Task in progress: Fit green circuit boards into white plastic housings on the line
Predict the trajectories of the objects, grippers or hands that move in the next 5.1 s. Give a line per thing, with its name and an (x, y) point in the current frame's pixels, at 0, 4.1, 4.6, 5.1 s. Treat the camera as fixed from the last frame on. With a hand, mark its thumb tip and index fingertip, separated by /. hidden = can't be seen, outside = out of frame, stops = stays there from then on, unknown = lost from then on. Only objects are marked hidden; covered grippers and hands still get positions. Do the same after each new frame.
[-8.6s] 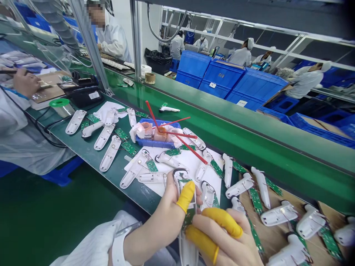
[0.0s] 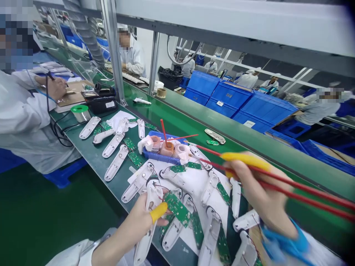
white housing with green circuit board: (150, 220) (219, 254) (220, 256) (227, 263)
pair of long red sticks: (272, 185) (190, 159) stops
left hand: (172, 200)/(163, 192) (213, 201)/(221, 220) (220, 228)/(197, 202) (247, 237)/(195, 201)

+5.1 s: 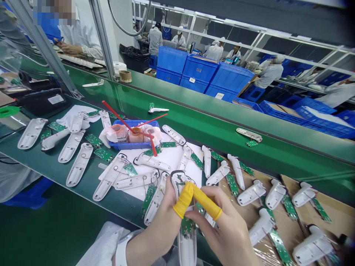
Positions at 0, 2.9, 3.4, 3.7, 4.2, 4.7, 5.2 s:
white housing with green circuit board: (185, 218) (248, 167) hidden hidden hidden hidden hidden
white housing with green circuit board: (158, 109) (158, 109) (202, 121) (195, 136) (166, 204) (172, 219) (176, 219)
right hand: (192, 208)/(193, 199) (251, 171)/(238, 166) (201, 129)/(203, 125) (195, 150)/(195, 149) (180, 193)/(183, 165) (174, 206)/(173, 181) (177, 212)/(176, 184)

